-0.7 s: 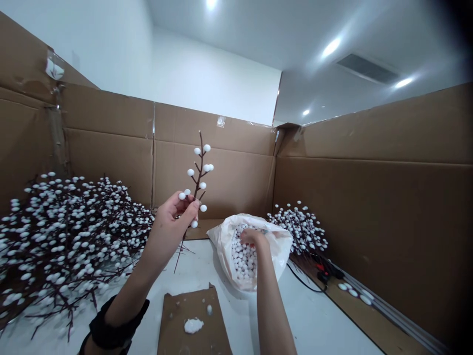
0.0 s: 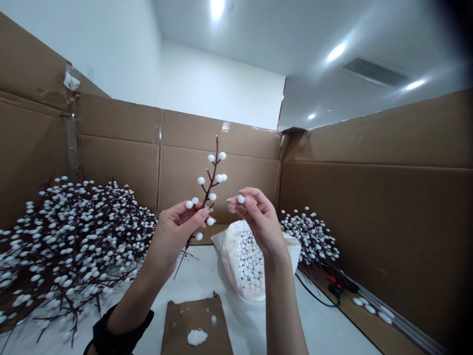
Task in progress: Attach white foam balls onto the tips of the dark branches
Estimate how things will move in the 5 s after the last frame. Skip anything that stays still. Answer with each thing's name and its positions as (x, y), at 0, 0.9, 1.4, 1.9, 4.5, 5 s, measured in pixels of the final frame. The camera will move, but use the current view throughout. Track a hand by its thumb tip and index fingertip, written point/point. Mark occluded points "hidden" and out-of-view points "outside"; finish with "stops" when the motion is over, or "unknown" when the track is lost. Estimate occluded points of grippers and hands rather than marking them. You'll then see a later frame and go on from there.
dark branch with white balls: (206, 197) (192, 192) (205, 194) (206, 196) (208, 197) (210, 204)
white foam ball: (240, 199) (220, 198) (216, 200) (213, 202) hidden hidden
left hand: (210, 208)/(207, 212) (199, 203)/(196, 206) (207, 210)/(204, 217) (207, 211)/(203, 217) (210, 212)/(204, 213) (212, 212)/(208, 214)
right hand: (245, 197)/(240, 195) (226, 194)/(216, 196) (222, 197)/(218, 202) (219, 198)/(214, 206) (257, 242)/(254, 247) (244, 233)/(246, 232)

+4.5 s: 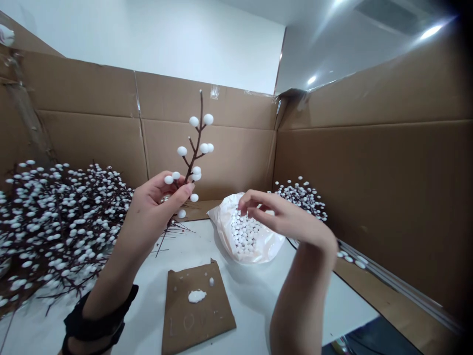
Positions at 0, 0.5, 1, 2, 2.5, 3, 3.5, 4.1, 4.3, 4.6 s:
dark branch with white balls: (190, 170) (195, 178) (191, 178) (202, 193) (205, 190) (203, 191) (207, 190) (185, 202) (181, 198) (176, 198)
left hand: (194, 186)/(188, 187) (197, 186)/(194, 189) (184, 182)/(186, 180) (204, 198)/(206, 196) (185, 184)/(194, 182) (186, 189)/(202, 180) (174, 186)/(193, 173) (184, 184)/(189, 181) (182, 180)/(179, 185) (178, 175)/(178, 186)
right hand: (248, 213)/(245, 218) (237, 206)/(240, 205) unknown

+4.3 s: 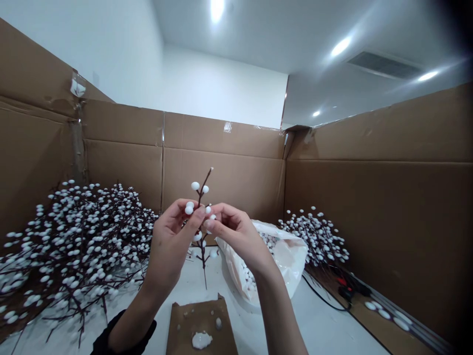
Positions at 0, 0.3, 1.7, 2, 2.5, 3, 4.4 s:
dark branch with white balls: (201, 225) (197, 224) (201, 216) (202, 218) (202, 218) (202, 230) (203, 247)
white foam ball: hidden (234, 201) (215, 207) (215, 209) (214, 210) (215, 209) hidden
left hand: (204, 208)/(200, 212) (200, 204)/(199, 213) (205, 210)/(205, 219) (205, 212)/(205, 220) (205, 213)/(206, 222) (208, 213)/(206, 217) (214, 215)/(213, 213)
right hand: (206, 220)/(208, 220) (236, 197)/(229, 197) (218, 203)/(214, 208) (218, 205)/(214, 208) (215, 207)/(211, 209) (216, 206)/(214, 209) (254, 240)/(255, 240)

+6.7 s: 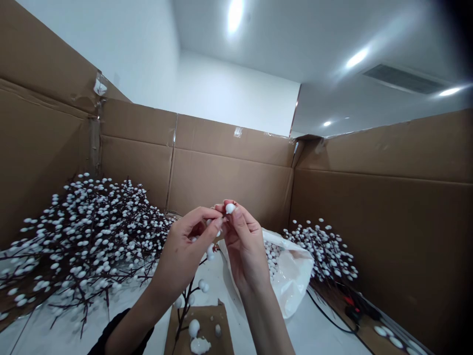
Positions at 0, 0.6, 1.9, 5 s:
right hand: (234, 206)/(225, 204) (231, 207)/(223, 205) (228, 210)/(221, 211) (307, 279)/(313, 278)

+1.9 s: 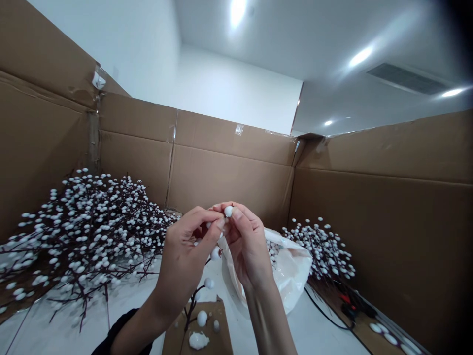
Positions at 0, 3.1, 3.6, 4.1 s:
right hand: (229, 207)/(222, 208) (305, 277)/(310, 276) (310, 279)/(310, 273) (315, 280)/(310, 274)

